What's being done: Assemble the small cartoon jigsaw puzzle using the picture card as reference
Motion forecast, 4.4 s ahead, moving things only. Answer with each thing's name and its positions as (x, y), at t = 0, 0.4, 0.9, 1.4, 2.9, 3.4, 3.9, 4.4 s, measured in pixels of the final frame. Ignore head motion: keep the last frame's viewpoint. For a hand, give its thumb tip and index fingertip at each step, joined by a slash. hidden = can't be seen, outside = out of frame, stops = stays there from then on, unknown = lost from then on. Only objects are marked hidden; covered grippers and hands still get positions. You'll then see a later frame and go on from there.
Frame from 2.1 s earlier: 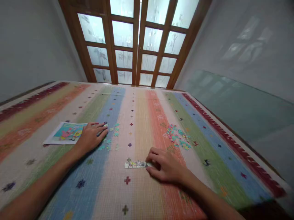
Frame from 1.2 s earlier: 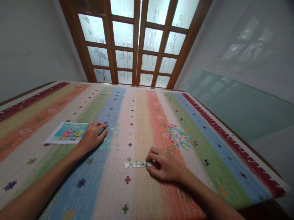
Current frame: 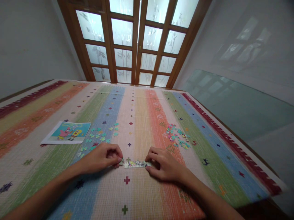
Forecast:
left hand: (123, 160)/(121, 162) (123, 162)/(122, 165) (121, 162)/(121, 165) (121, 162)/(121, 166) (123, 166)/(123, 166) (124, 166)/(122, 166) (126, 166)/(124, 167) (126, 168)/(125, 167)

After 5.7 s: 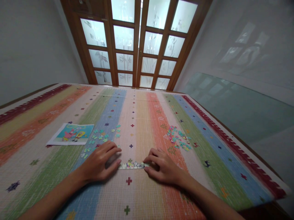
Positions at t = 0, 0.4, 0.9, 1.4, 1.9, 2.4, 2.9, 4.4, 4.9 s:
pale green puzzle piece: hidden hidden (117, 148) (122, 151) (133, 169) (137, 174) (150, 163) (148, 165) (146, 166)
left hand: (118, 160)/(122, 154) (116, 150)/(118, 147) (117, 150)/(117, 149) (122, 152)/(120, 153) (133, 169)/(131, 171) (137, 173)/(134, 174) (129, 169)/(132, 165) (128, 166)/(131, 166) (127, 166)/(130, 166)
right hand: (146, 168)/(145, 166) (147, 167)/(145, 165) (153, 163)/(147, 164) (149, 162)/(146, 165) (140, 181)/(139, 168) (139, 184)/(138, 174) (151, 168)/(152, 165) (150, 167)/(150, 166) (149, 167)/(149, 166)

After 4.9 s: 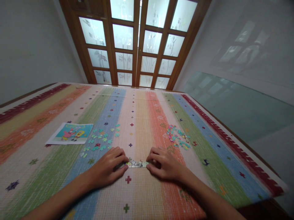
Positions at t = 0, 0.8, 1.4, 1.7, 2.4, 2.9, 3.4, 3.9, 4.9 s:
left hand: (126, 165)/(129, 165) (127, 165)/(129, 165) (123, 158)/(125, 155) (102, 139)/(106, 135) (100, 138)/(99, 137) (105, 142)/(103, 141) (110, 138)/(112, 132) (113, 138)/(115, 134) (110, 134)/(111, 134)

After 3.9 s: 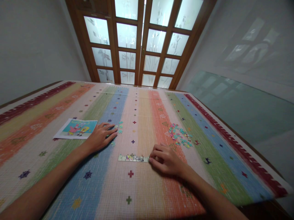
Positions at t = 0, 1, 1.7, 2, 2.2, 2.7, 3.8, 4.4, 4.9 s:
pale green puzzle piece: (116, 126) (114, 129) (125, 136) (144, 159) (144, 165) (143, 160) (152, 158) stops
left hand: (116, 134)/(118, 131) (114, 131)/(114, 131) (124, 138)/(125, 136) (139, 161)/(141, 160) (141, 164)/(142, 164) (141, 159)/(140, 161) (123, 159)/(121, 159) (125, 159)/(121, 160) (126, 160)/(121, 162)
right hand: (151, 159)/(152, 163) (151, 158)/(152, 162) (151, 158)/(150, 159) (147, 163)/(146, 160) (144, 167)/(143, 164) (145, 163)/(144, 162) (153, 160)/(152, 160) stops

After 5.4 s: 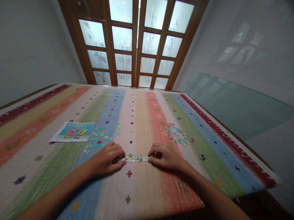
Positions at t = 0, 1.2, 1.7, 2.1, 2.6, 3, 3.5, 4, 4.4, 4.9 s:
left hand: (126, 161)/(124, 162) (96, 135)/(96, 132) (95, 136)/(97, 135) (100, 136)/(101, 132) (101, 139)/(102, 132) (103, 140)/(105, 133) (104, 139)/(104, 132) (102, 141)/(107, 135) stops
right hand: (150, 160)/(149, 160) (149, 155)/(150, 160) stops

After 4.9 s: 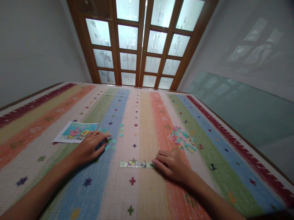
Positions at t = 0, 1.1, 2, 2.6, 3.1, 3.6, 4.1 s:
left hand: (105, 143)/(111, 137) (106, 142)/(111, 138) (103, 142)/(109, 136) (101, 141)/(108, 135) (102, 141)/(108, 135) (103, 141)/(107, 136) (94, 134)/(100, 128)

